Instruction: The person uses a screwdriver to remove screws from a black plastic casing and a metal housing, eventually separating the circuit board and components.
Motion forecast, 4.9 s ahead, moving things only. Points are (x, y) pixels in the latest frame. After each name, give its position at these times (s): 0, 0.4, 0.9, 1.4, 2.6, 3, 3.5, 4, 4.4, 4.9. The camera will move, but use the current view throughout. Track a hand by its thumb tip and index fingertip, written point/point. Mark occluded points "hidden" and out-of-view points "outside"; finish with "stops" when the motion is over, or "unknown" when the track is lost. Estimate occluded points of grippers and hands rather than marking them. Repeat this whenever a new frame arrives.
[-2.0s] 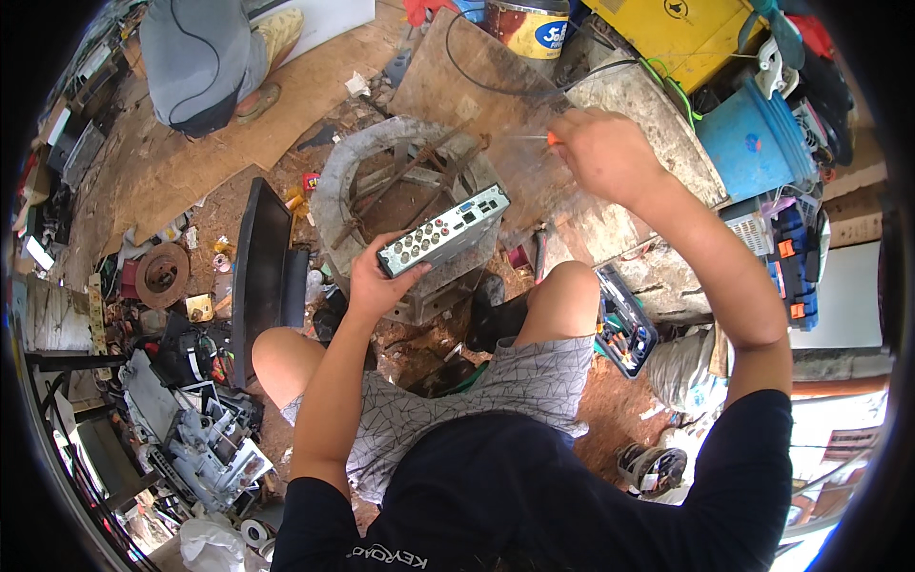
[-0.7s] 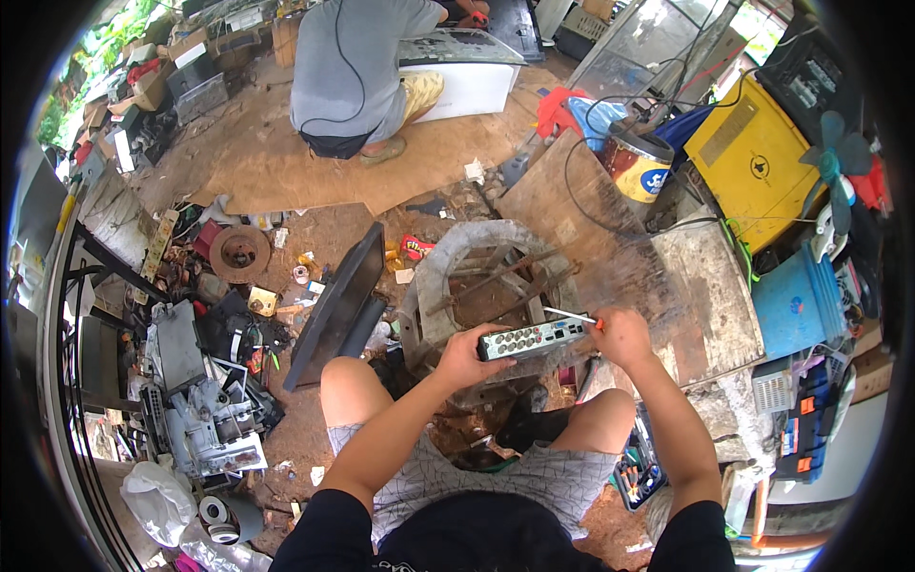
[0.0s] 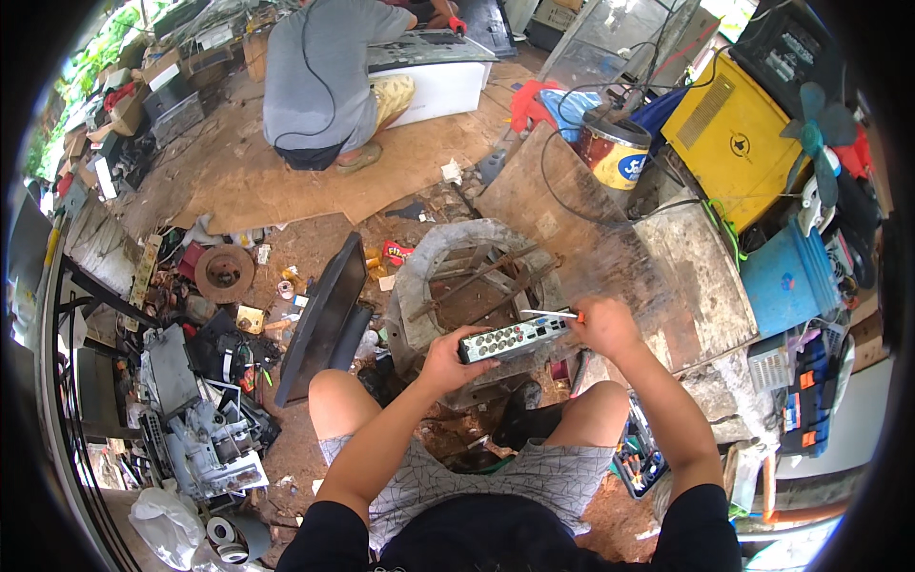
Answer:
metal DVR chassis with blue circuit board: (516, 345) (514, 344) (515, 344) (512, 342) (469, 351) (474, 355) (499, 336) (495, 354) stops
black DVR cover with gray interior: hidden hidden hidden (518, 358) (503, 358) (529, 361) (510, 367) (492, 373) stops
orange-handled screwdriver: (573, 316) (565, 316) (569, 318) (602, 292) (523, 288) (548, 311) (574, 381) (554, 386) (567, 383) (568, 378)
left hand: (494, 365)/(486, 332) (494, 364)/(486, 331) (491, 362)/(483, 329) (490, 363)/(482, 329) (406, 327)/(431, 320) (393, 322)/(415, 311) (461, 318)/(426, 275) (481, 332)/(431, 310) (470, 334)/(419, 311) (467, 334)/(416, 313)
right hand: (574, 320)/(580, 316) (575, 315)/(579, 315) (576, 319)/(581, 315) (593, 304)/(591, 280) (497, 323)/(521, 306) (523, 339)/(535, 324) (547, 380)/(563, 349) (529, 391)/(545, 362) (541, 399)/(549, 366) (542, 396)/(546, 361)

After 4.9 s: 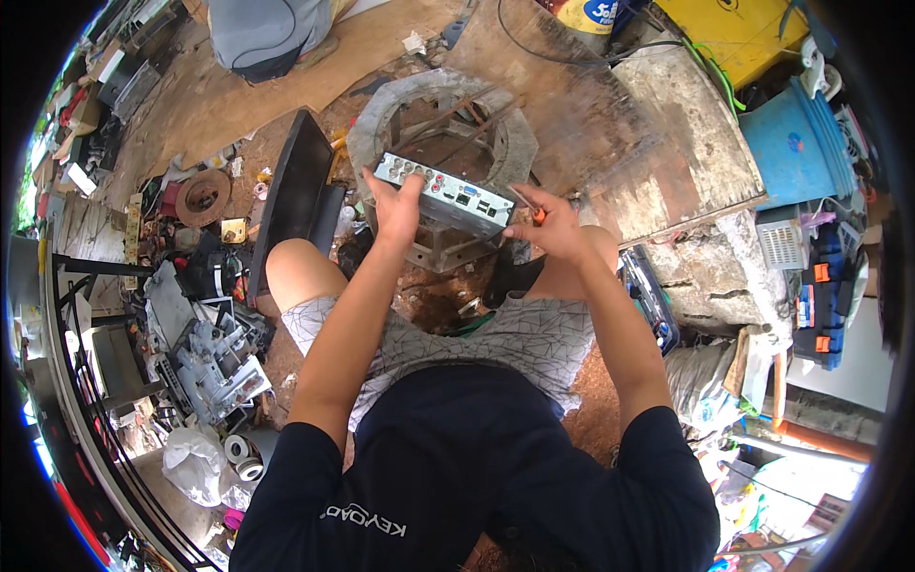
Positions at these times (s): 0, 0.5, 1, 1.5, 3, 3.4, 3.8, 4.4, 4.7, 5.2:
metal DVR chassis with blue circuit board: (445, 197) (444, 196) (450, 196) (445, 183) (438, 191) (448, 196) (416, 198) (425, 187) (433, 182) (456, 180)
black DVR cover with gray interior: (446, 216) (449, 220) (455, 218) hidden (448, 180) (460, 183) (453, 168) (458, 187) (465, 160) (477, 147)
orange-handled screwdriver: (535, 213) (512, 193) (513, 179) (525, 169) (451, 270) (424, 263) (457, 262) (484, 249) (517, 255) (500, 218)
left hand: (414, 174)/(367, 167) (426, 172)/(377, 165) (433, 174)/(388, 176) (502, 171)/(410, 179) (354, 211)/(407, 178) (359, 208)/(402, 182) (416, 203)/(429, 175) (454, 196)/(435, 168) (463, 190)/(453, 159) (459, 246)/(441, 174)
right hand: (505, 234)/(509, 196) (491, 199)/(495, 202) (499, 185)/(503, 183) (512, 175)/(517, 179) (453, 262)/(453, 212) (438, 262)/(438, 205) (480, 237)/(458, 178) (486, 248)/(483, 192) (511, 240)/(518, 193) (476, 232)/(486, 190)

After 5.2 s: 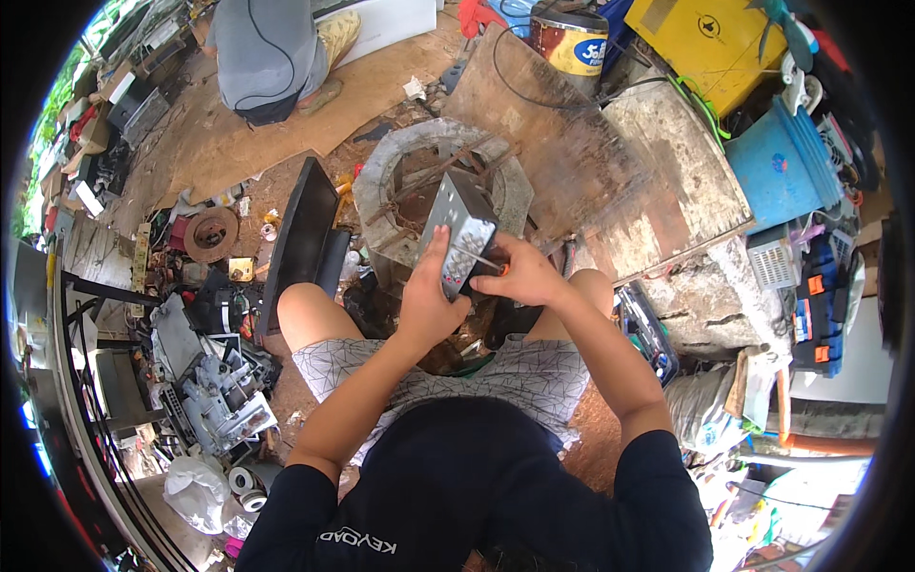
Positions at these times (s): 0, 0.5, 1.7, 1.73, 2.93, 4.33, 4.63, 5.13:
metal DVR chassis with blue circuit board: (456, 232) (451, 230) (452, 237) (453, 236) (408, 281) (459, 279) (454, 269) (420, 266)
black DVR cover with gray interior: (475, 200) (465, 207) (502, 216) (503, 216) (437, 257) (460, 236) (460, 232) (447, 237)
orange-handled screwdriver: (497, 266) (467, 273) hidden hidden (553, 267) (545, 271) (553, 257) (479, 275)
left hand: (460, 293)/(442, 227) (467, 280)/(435, 208) (487, 315)/(497, 255) (487, 315)/(497, 255) (397, 242)/(404, 229) (399, 226)/(425, 232) (408, 228)/(432, 231) (433, 235)/(438, 241)
right hand: (476, 281)/(484, 240) (474, 280)/(479, 256) (490, 315)/(484, 284) (489, 316)/(483, 285) (518, 261)/(525, 223) (533, 232)/(522, 255) (516, 253)/(533, 238) (478, 289)/(468, 248)

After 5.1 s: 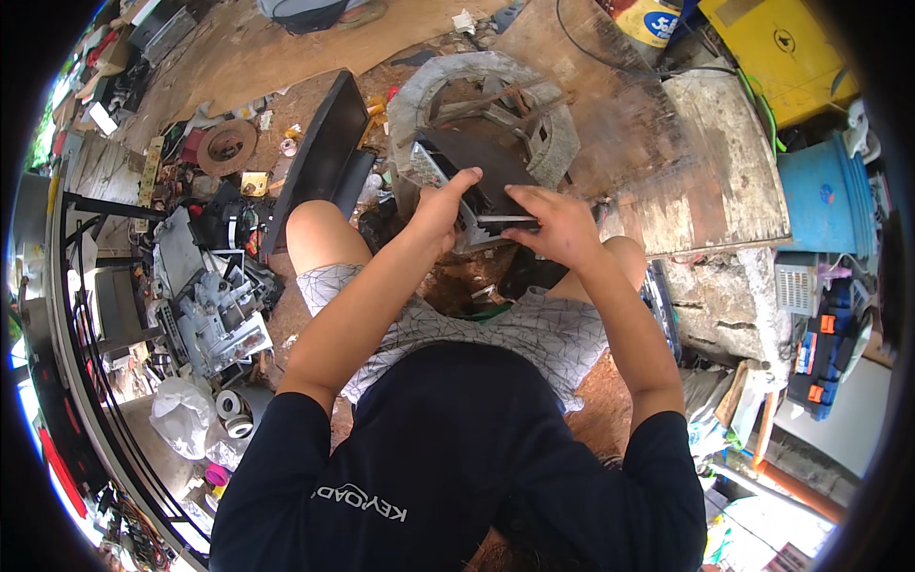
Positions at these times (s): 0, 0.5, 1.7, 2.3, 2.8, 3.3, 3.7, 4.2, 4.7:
metal DVR chassis with blue circuit board: (455, 197) (459, 201) (493, 159) (483, 177) (413, 154) (444, 167) (442, 165) (440, 162) (468, 172)
black DVR cover with gray interior: (489, 172) (499, 174) (483, 186) (470, 202) (519, 206) (619, 117) (251, 139) (171, 251) (171, 251)
orange-handled screwdriver: (518, 219) (538, 224) (652, 203) (542, 192) (610, 204) (662, 182) (208, 184) (495, 197) (565, 204)
multicolored wire bundle: hidden hidden hidden hidden (420, 197) (464, 190) (467, 190) (471, 191) (470, 224)
left hand: (474, 167)/(476, 174) (472, 185)/(455, 192) (475, 194)/(472, 148) (463, 217)/(457, 169) (366, 164)/(374, 151) (417, 169)/(416, 165) (427, 163)/(418, 158) (411, 171)/(415, 159) (406, 190)/(423, 164)
right hand: (513, 233)/(511, 187) (523, 226)/(523, 189) (619, 197)/(630, 164) (509, 194)/(523, 192) (580, 209)/(587, 195) (660, 160)/(661, 146) (182, 170)/(192, 167) (468, 208)/(468, 223) (536, 197)/(534, 190)

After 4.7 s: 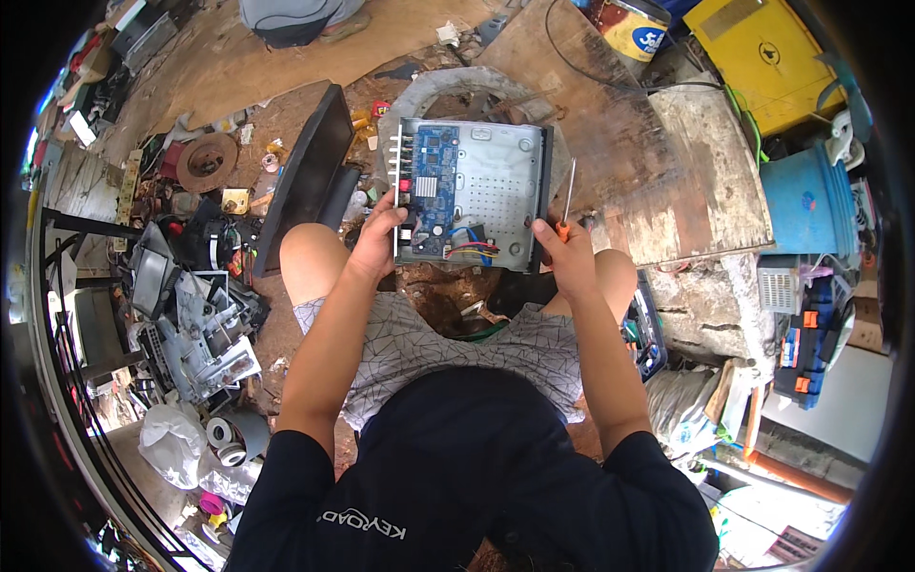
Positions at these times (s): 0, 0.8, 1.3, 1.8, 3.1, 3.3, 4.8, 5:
metal DVR chassis with blue circuit board: (469, 193) (478, 226) (475, 221) (484, 206) (487, 204) (489, 204) (486, 196) (487, 206)
orange-handled screwdriver: (565, 225) (542, 262) (573, 231) (547, 223) (520, 176) (546, 202) hidden (542, 214)
multicolored wire bundle: (472, 246) (475, 263) (482, 256) (495, 238) (495, 223) (508, 230) hidden (515, 209)
left hand: (407, 212)/(421, 185) (423, 227)/(430, 220) (433, 231)/(417, 226) (444, 215)/(429, 221) (471, 229)/(431, 221) (458, 213)/(435, 224) (471, 241)/(446, 232) (472, 237)/(441, 230)
right hand: (538, 219)/(533, 211) (528, 240)/(527, 250) (567, 243)/(562, 230) (542, 233)/(544, 223) (491, 180)/(505, 189) (515, 200)/(527, 201) (484, 210)/(500, 217) (514, 209)/(522, 215)

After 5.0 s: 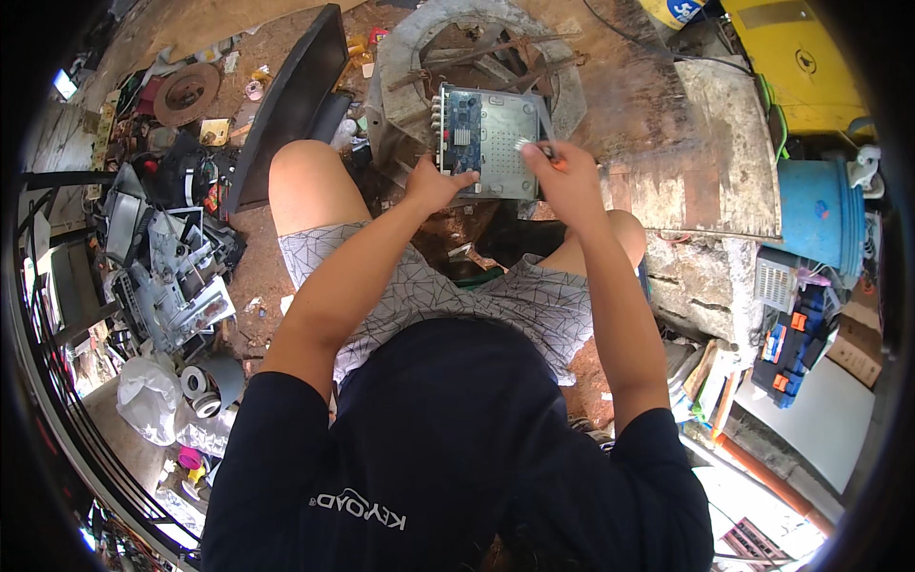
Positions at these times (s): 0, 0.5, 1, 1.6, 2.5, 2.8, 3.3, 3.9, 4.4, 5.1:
metal DVR chassis with blue circuit board: (489, 143) (491, 142) (491, 142) (492, 142) (495, 141) (485, 133) (499, 133) (497, 145) (505, 147) (526, 164)
orange-handled screwdriver: (556, 159) (525, 212) (595, 181) (567, 179) (558, 215) (555, 188) (543, 197) (578, 201) (614, 211) (630, 184)
multicolored wire bundle: (526, 149) (486, 215) (243, 178) (208, 261) (116, 288) hidden hidden hidden hidden hidden
left hand: (471, 174)/(436, 164) (489, 190)/(500, 190) (222, 175)/(244, 154) (196, 255)/(203, 244) (113, 289)/(118, 281) (83, 262)/(85, 252) (366, 135)/(362, 110) (424, 153)/(410, 152) (442, 164)/(451, 140) (455, 187)/(462, 146)
right hand: (526, 149)/(533, 157) (500, 210)/(499, 196) (567, 175)/(572, 175) (547, 179)/(557, 182) (544, 178)/(543, 182) (534, 176)/(537, 178) (501, 189)/(530, 183) (553, 189)/(556, 188) (594, 209)/(594, 181) (599, 173)/(598, 168)

